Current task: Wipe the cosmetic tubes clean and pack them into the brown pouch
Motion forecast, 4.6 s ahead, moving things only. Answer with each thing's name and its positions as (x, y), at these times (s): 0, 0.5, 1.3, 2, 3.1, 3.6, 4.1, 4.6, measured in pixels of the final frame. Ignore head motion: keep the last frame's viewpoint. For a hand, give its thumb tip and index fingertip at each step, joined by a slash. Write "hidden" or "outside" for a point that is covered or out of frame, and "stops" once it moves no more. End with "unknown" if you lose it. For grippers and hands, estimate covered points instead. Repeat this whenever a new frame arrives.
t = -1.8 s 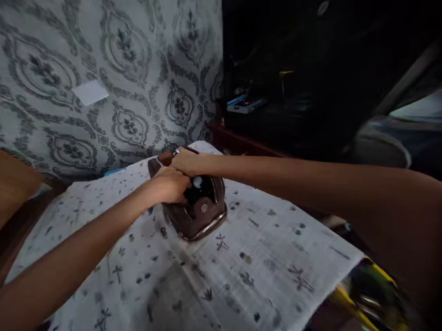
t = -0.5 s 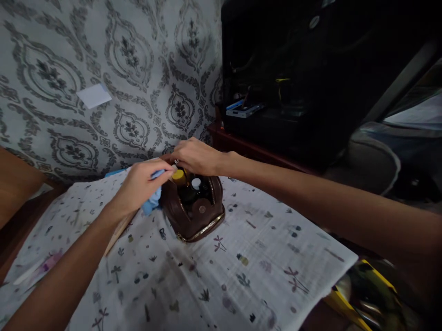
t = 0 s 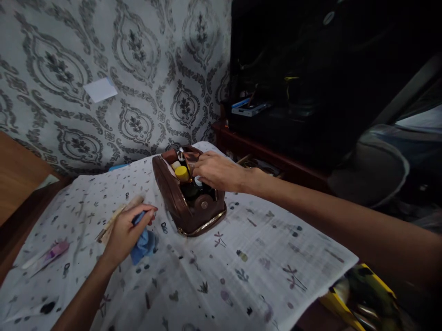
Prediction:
blue cloth: (143, 245) (144, 262) stops
brown pouch: (189, 196) (189, 196) (189, 196) (189, 196) (188, 185) (190, 186) (187, 192) (187, 192)
dark green jar: (189, 190) (188, 189) (187, 186) (186, 180) stops
left hand: (154, 210)/(155, 212) (153, 231)/(154, 233) (153, 230)/(155, 236) (154, 231)/(155, 235) (153, 231)/(154, 237) (154, 229)/(155, 235) (152, 229)/(155, 233) (151, 243)/(158, 242)

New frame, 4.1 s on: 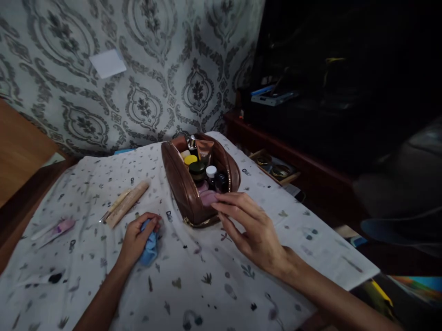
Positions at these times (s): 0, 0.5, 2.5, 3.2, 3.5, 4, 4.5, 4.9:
blue cloth: (148, 246) (150, 246) hidden (134, 251) (125, 264) (132, 260) (127, 260) (117, 259)
small white tube: (44, 232) (44, 232) hidden (139, 234) (140, 229) (150, 219) (137, 243) (132, 246)
left hand: (158, 218)/(160, 221) (156, 231)/(163, 230) unknown
right hand: (223, 214)/(210, 208) (188, 234)/(175, 231) (130, 258)/(125, 257) (135, 236)/(140, 233) (140, 230)/(146, 227) (132, 242)/(140, 233) (123, 245)/(139, 258) (124, 262)/(131, 261)

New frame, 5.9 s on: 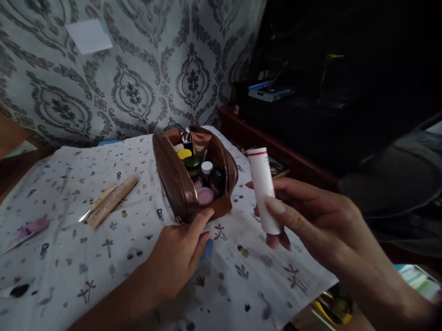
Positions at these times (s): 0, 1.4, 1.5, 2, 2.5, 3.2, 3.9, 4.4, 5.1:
blue cloth: (207, 250) (215, 243) (215, 243) (215, 243) (218, 242) (195, 255) (145, 264) (97, 238) (80, 213)
small white tube: (264, 190) hidden hidden (208, 203) (205, 197) (202, 189) stops
left hand: (209, 231)/(214, 210) (211, 235)/(218, 210) (211, 235)/(218, 210) (211, 236)/(218, 209) (212, 236)/(217, 205) (200, 249)/(207, 230) (146, 263)/(152, 256) (96, 240)/(97, 240) (74, 218)/(79, 208)
right hand: (262, 201)/(244, 194) (203, 204)/(205, 204) (204, 204)/(206, 206) (210, 199)/(220, 210) unknown

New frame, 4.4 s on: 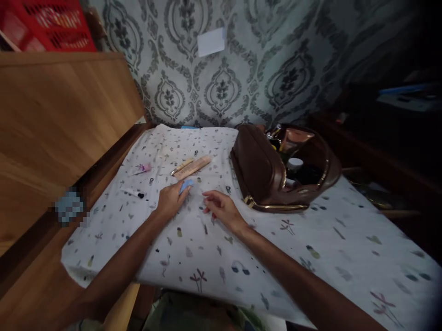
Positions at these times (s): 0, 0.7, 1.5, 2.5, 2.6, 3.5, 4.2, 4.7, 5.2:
blue cloth: (186, 187) (174, 168) (211, 199) (182, 181) (179, 178) (188, 186) (182, 189) (178, 191) (177, 190)
cream tube with silver cap: (182, 166) (183, 165) (216, 172) (199, 184) (201, 183) (208, 190) (202, 190) stops
left hand: (187, 187)/(184, 188) (171, 169)/(173, 165) (221, 192)/(217, 189) (181, 168)/(179, 181) (180, 169)/(178, 179) (195, 182)/(191, 188) unknown
right hand: (205, 202)/(202, 197) (207, 207)/(202, 208) (213, 193)/(209, 183) (214, 195)/(218, 197) (215, 193)/(219, 196) (223, 189)/(222, 187) (221, 191)/(221, 186) (221, 188)/(220, 191) (219, 190)/(218, 188)

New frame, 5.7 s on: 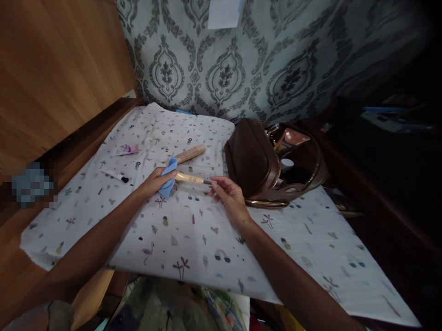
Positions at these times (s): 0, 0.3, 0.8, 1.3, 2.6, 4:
blue cloth: (168, 177) (168, 177) (168, 178) (169, 179) (257, 174) (277, 182)
cream tube with silver cap: (191, 179) (191, 180) (191, 180) (192, 181) (283, 198) (329, 176)
left hand: (177, 171)/(175, 180) (177, 171)/(175, 181) (178, 172)/(175, 181) (179, 174)/(174, 183) (273, 171)/(258, 176) (270, 177)/(294, 169)
right hand: (212, 183)/(211, 182) (212, 182)/(212, 179) (210, 184)/(210, 186) (212, 182)/(210, 194) (301, 234)/(281, 230) (351, 201)/(340, 192)

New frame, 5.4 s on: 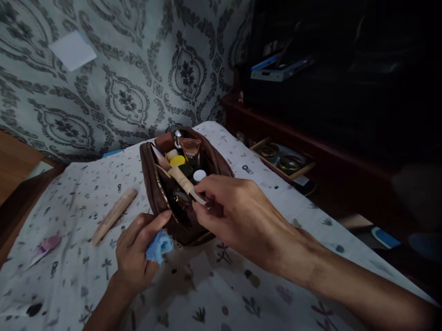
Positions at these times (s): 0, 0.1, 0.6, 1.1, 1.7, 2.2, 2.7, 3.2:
cream tube with silver cap: (185, 184) (184, 185) (180, 183) (180, 183) (189, 200) (170, 198) (173, 197) (189, 192)
right hand: (199, 201)/(201, 209) (196, 200)/(198, 207) (188, 197)/(192, 203) (186, 199)/(190, 202) (216, 210)/(212, 223) (185, 210)/(182, 213) (188, 211)/(185, 216) (209, 216)/(206, 228)

